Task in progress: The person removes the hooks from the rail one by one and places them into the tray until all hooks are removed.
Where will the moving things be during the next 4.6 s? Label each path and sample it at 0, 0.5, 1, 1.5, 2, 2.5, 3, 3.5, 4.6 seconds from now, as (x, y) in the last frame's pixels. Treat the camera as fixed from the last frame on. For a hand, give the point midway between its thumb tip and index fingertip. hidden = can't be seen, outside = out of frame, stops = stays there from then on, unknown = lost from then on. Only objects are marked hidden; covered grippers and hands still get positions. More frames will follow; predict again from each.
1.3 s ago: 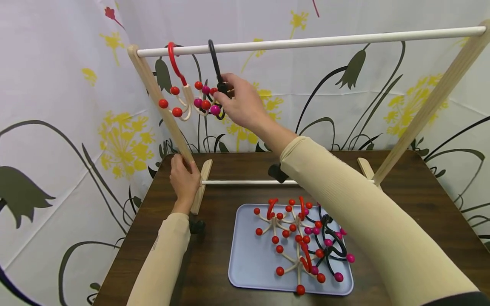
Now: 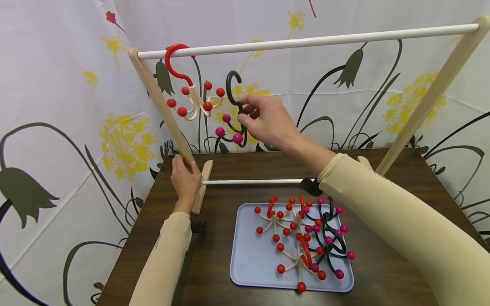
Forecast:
black hook hanger with magenta balls: (242, 115) (241, 187) (243, 215) (247, 222) stops
right hand: (229, 113) (229, 187) (232, 214) (240, 220) (244, 220) (248, 217) (251, 207) (232, 152) (184, 92)

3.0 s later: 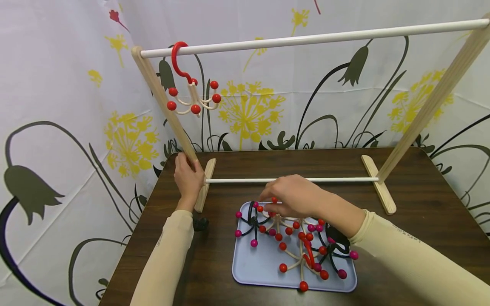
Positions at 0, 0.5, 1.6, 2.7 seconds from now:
right hand: (253, 206) (234, 151) (186, 90) (185, 97)

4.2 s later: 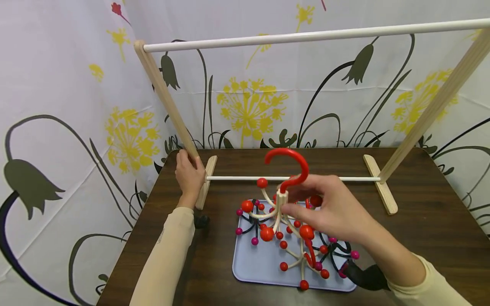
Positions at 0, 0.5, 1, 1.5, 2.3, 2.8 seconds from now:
cream hook hanger with red hook and red balls: (282, 199) (274, 262) (268, 261) (267, 255) (256, 255) (257, 255)
right hand: (271, 200) (261, 260) (253, 259) (255, 255) (247, 252) (250, 249)

